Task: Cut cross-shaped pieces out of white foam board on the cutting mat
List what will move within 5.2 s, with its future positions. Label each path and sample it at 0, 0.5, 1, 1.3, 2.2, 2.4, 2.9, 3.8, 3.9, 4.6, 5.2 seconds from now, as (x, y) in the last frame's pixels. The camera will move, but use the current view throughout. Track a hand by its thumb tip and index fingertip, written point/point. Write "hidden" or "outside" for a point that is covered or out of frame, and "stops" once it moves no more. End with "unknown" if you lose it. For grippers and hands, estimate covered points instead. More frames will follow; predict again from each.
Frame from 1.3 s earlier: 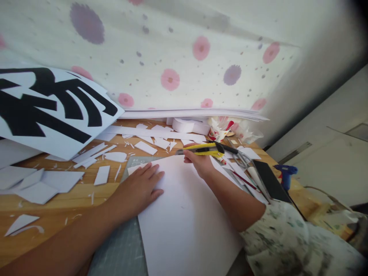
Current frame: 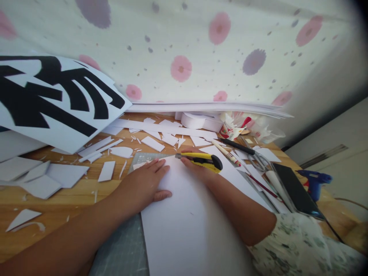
yellow and black utility knife: (200, 159) (205, 167) (210, 170) (215, 171) (228, 182) (230, 188) (233, 199) (249, 213) (250, 214) (259, 218) (260, 234)
left hand: (167, 192)/(167, 169) (168, 191)/(167, 168) (166, 191)/(167, 168) (167, 190)/(166, 167) (167, 189)/(168, 168) (168, 189)/(168, 168) (168, 188)/(169, 169) (167, 188)/(169, 167) (166, 188)/(169, 167) (167, 188)/(169, 169) (184, 207)/(201, 202)
right hand: (181, 158)/(181, 153) (185, 163)/(185, 160) (189, 167)/(188, 163) (192, 170)/(191, 165) (202, 180)/(201, 178) (203, 183)/(202, 181) (203, 191)/(205, 191) (216, 206)/(210, 201) (218, 208)/(212, 203) (222, 212)/(216, 207) (223, 218)/(221, 216)

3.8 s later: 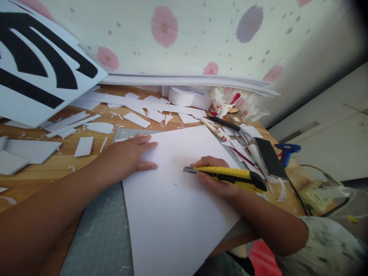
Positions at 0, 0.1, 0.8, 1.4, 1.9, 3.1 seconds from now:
yellow and black utility knife: (227, 176) (228, 176) (234, 178) (233, 191) (233, 218) (235, 265)
left hand: (152, 163)/(154, 144) (152, 162)/(154, 144) (152, 162)/(155, 145) (169, 177)/(186, 173) stops
right hand: (198, 173)/(193, 169) (200, 174)/(195, 170) (203, 177)/(198, 174) (204, 182)/(202, 180) (200, 191)/(204, 191) (196, 221)/(199, 218)

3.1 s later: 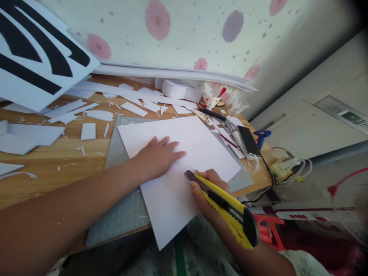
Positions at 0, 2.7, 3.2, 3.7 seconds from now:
white foam board sheet: (176, 163) (130, 173) (147, 188) (158, 182)
yellow and black utility knife: (222, 202) (219, 153) hidden hidden
left hand: (170, 155)/(184, 154) outside unknown
right hand: (194, 181)/(196, 180) (225, 139)/(220, 133) (227, 154)/(217, 156) (233, 155)/(220, 161)

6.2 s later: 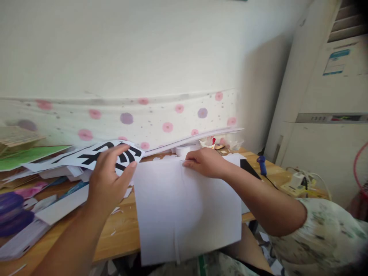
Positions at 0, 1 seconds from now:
white foam board sheet: (187, 205) (181, 231)
right hand: (185, 161)/(189, 166) (180, 168)/(187, 171)

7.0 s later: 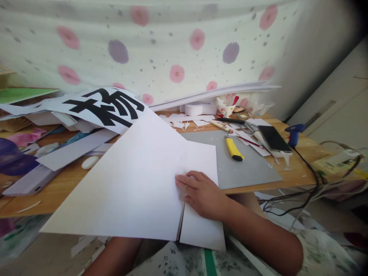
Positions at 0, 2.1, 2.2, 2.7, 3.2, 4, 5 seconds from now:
white foam board sheet: (151, 182) (185, 172) (181, 173) (182, 178) (195, 170) (193, 169) (193, 169)
yellow and black utility knife: (233, 148) (233, 148) (233, 148) (238, 147) (245, 129) (211, 139) (201, 146)
right hand: (183, 198)/(174, 184) (230, 158)/(227, 152) (232, 156)/(229, 149) (235, 146)/(231, 139) (252, 133)/(237, 137) (203, 151)/(209, 150) (201, 159)/(197, 152)

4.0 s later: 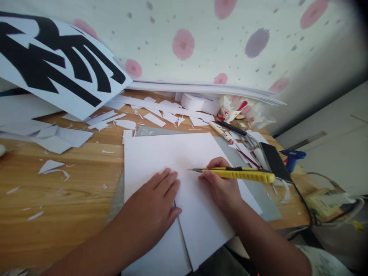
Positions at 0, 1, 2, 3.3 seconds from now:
yellow and black utility knife: (236, 174) (216, 184) (235, 194) outside
left hand: (178, 205)/(181, 183) (178, 205)/(181, 182) (175, 207)/(179, 182) (172, 194)/(179, 185)
right hand: (201, 171)/(209, 169) (196, 182)/(192, 171) (206, 189)/(201, 179) (191, 216)/(199, 224)

